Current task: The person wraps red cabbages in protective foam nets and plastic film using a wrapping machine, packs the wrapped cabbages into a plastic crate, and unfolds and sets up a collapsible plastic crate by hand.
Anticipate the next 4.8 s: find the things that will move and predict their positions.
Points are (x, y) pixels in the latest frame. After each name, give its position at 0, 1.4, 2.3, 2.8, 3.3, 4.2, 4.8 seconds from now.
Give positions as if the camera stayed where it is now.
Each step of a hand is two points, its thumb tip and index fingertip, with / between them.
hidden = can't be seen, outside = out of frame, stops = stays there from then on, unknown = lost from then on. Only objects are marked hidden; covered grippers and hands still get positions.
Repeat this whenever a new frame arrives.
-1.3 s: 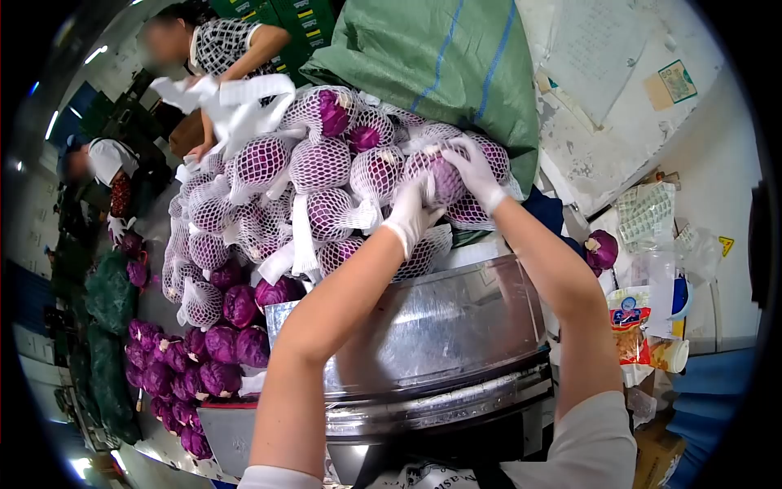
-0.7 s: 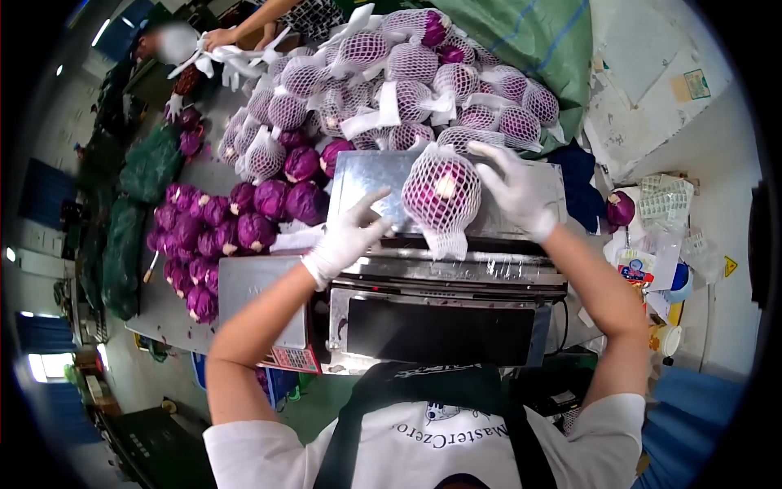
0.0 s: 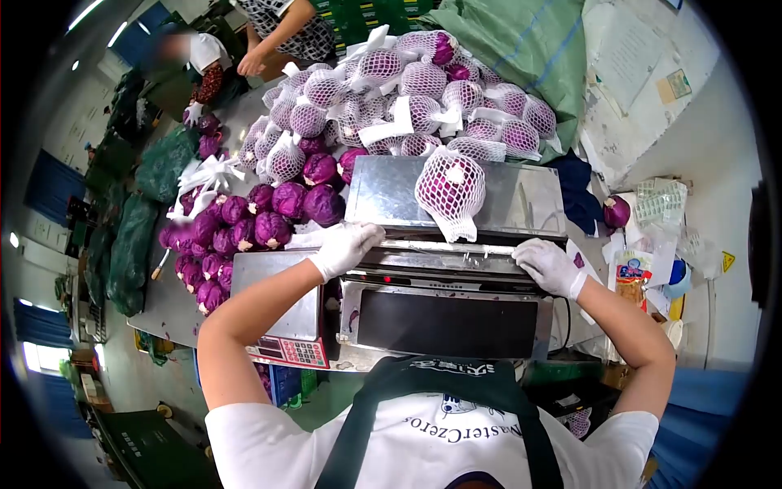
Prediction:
red cabbage in white foam net: (450, 187) (450, 187) (453, 188) (460, 343) (451, 377) (567, 483) (572, 452)
clear plastic film sheet: (446, 248) (460, 247) (454, 202) (452, 331) (440, 372) (566, 481) hidden
left hand: (378, 238)/(377, 238) (379, 220)/(381, 223) (436, 220)/(433, 174) (399, 322)/(414, 360) (398, 370)/(396, 376) (573, 466)/(564, 470) (517, 378)/(518, 374)
right hand: (523, 267)/(518, 262) (547, 242)/(544, 245) (479, 215)/(475, 189) (524, 344)/(496, 368) (493, 396)/(493, 394) (586, 481)/(582, 468) (578, 454)/(576, 444)

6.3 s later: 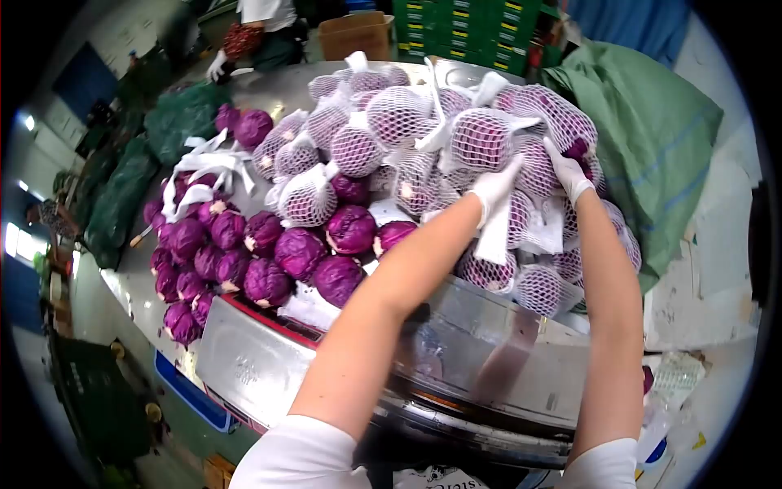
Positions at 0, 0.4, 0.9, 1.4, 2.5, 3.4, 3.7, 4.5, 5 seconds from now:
red cabbage in white foam net: (536, 167) (531, 173) (509, 347) (516, 344) outside outside outside outside outside
clear plastic film sheet: hidden hidden hidden hidden (543, 476) outside outside outside outside
left hand: (519, 158)/(506, 182) (520, 210)/(505, 185) (522, 395)/(543, 325) (529, 342)/(524, 337) outside/(593, 458) outside (345, 477)/outside outside outside
right hand: (542, 140)/(550, 168) (572, 220)/(587, 195) (548, 402)/(566, 363) (551, 341)/(550, 337) (664, 474)/(685, 431) outside outside outside outside

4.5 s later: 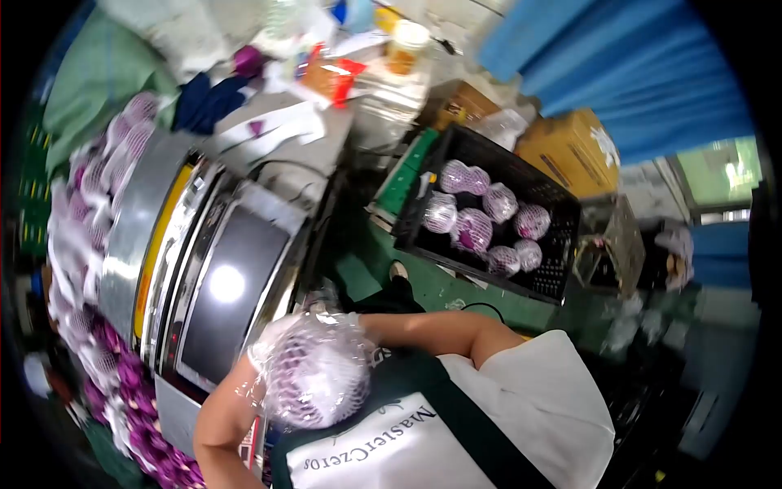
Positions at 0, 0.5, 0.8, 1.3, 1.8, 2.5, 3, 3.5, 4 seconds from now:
red cabbage in white foam net: (315, 373) (512, 257) (530, 233) hidden hidden hidden hidden hidden hidden
red cabbage in white foam net: (56, 296) (56, 296) (56, 296) (56, 296) (54, 305) (68, 327) (170, 435) (186, 457) (144, 439)
clear plastic film sheet: (312, 361) (515, 256) (530, 234) hidden hidden hidden hidden hidden hidden
left hand: (309, 320)/(324, 321) (513, 271)/(504, 258) (395, 261)/(400, 253) (112, 355)/(113, 343) (58, 321)/(65, 311) (72, 342)/(61, 319) (173, 446)/(176, 441) outside (140, 453)/(133, 443)
right hand: (299, 325)/(291, 321) (514, 223)/(500, 219) (525, 221)/(518, 219) (200, 195)/(197, 194) (41, 291)/(43, 286) (70, 318)/(54, 306) (163, 418)/(150, 420) (164, 412)/(153, 405) (155, 428)/(126, 410)

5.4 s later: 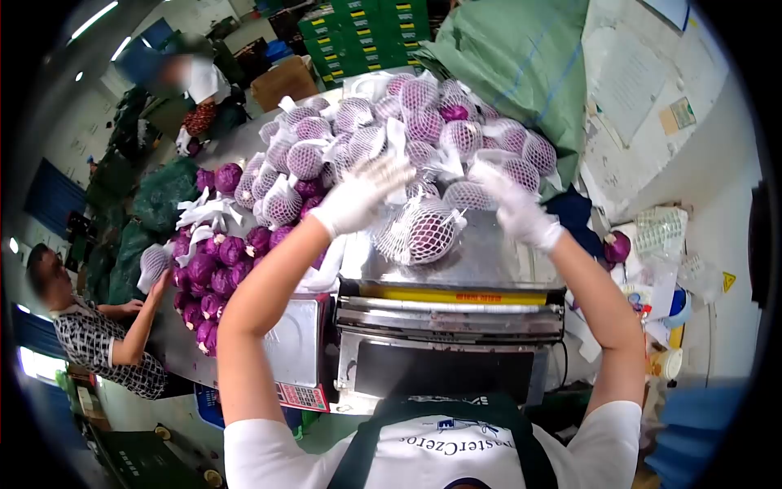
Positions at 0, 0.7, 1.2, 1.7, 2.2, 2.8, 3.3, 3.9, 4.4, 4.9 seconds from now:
red cabbage in white foam net: (423, 232) (445, 396) (442, 412) (458, 474) outside outside hidden hidden hidden hidden
two small red cabbages in one foam net: (422, 112) (422, 112) (422, 112) (422, 112) (422, 112) (422, 112) (422, 112) (422, 112) (441, 113) (471, 151)
clear plastic film sheet: (434, 226) (445, 381) (433, 406) (459, 468) outside outside hidden hidden hidden hidden
left hand: (380, 210)/(404, 168) (395, 374)/(413, 400) (374, 407)/(372, 414) (488, 455)/(490, 451) outside outside (465, 427)/(472, 412) (417, 146)/(427, 156) (411, 114)/(431, 124) (435, 137)/(426, 136)
right hand: (504, 206)/(477, 178) (511, 410)/(489, 415) (503, 416)/(497, 423) (457, 448)/(455, 441) outside outside (597, 412)/(595, 397) (449, 89)/(465, 82) (422, 96)/(438, 85) (474, 176)/(491, 115)

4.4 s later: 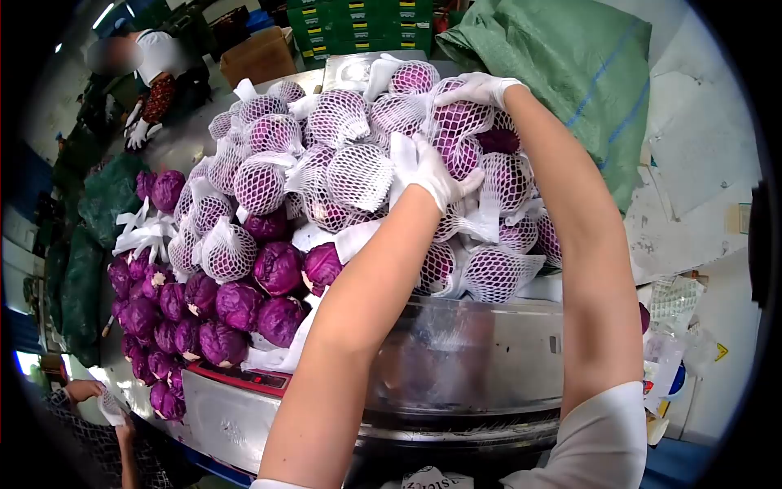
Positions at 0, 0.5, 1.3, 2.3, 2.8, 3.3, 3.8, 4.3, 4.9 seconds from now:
two small red cabbages in one foam net: (457, 132) (546, 262) (506, 371) (524, 380) (499, 379) (505, 369) (538, 376) (539, 392) (502, 362)
left hand: (413, 133)/(439, 147) (478, 218)/(446, 188) (523, 315)/(510, 272) (565, 354)/(549, 308) (475, 382)/(487, 335) (475, 366)/(482, 353) (547, 362)/(552, 354) (556, 368)/(550, 352) (490, 339)/(464, 299)
right hand: (435, 105)/(455, 86) (549, 331)/(616, 228) (549, 342)/(554, 320) (533, 398)/(576, 336) (526, 388)/(590, 312) (546, 341)/(538, 305) (593, 334)/(584, 294) (567, 343)/(578, 297) (549, 344)/(535, 308)

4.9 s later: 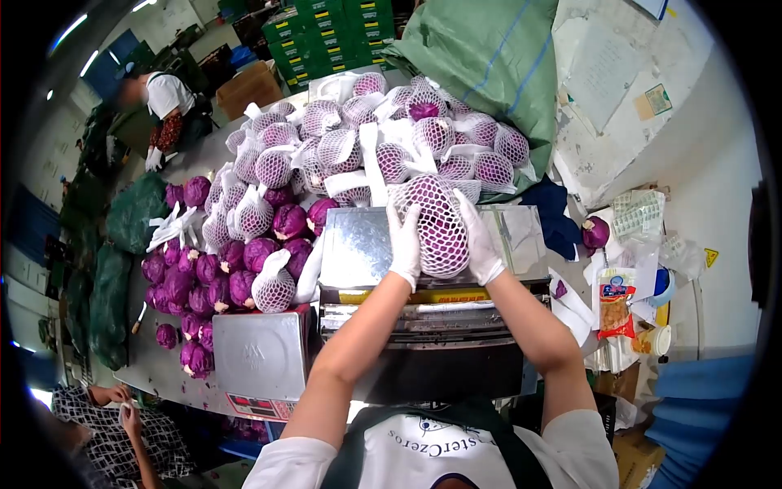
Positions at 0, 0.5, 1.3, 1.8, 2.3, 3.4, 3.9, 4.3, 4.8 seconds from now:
two small red cabbages in one foam net: (435, 226) (423, 235) (408, 240) (408, 240) (408, 240) (408, 240) (408, 240) (408, 240) (417, 248)
clear plastic film sheet: hidden hidden (416, 320) (418, 310) (392, 317) (426, 321) (440, 336) (399, 210) (415, 244)
left hand: (418, 205)/(400, 190) (385, 228)/(385, 216) (347, 332)/(352, 327) (372, 319)/(360, 316) (332, 294)/(322, 292) (433, 317)/(429, 309) (405, 339)/(393, 336) (349, 183)/(364, 164) (412, 283)/(388, 217)
right hand: (462, 205)/(453, 191) (455, 225)/(458, 211) (484, 329)/(489, 330) (473, 314)/(466, 301) (468, 320)/(466, 314) (437, 325)/(433, 319) (486, 320)/(471, 313) (424, 154)/(407, 141) (432, 260)/(417, 238)

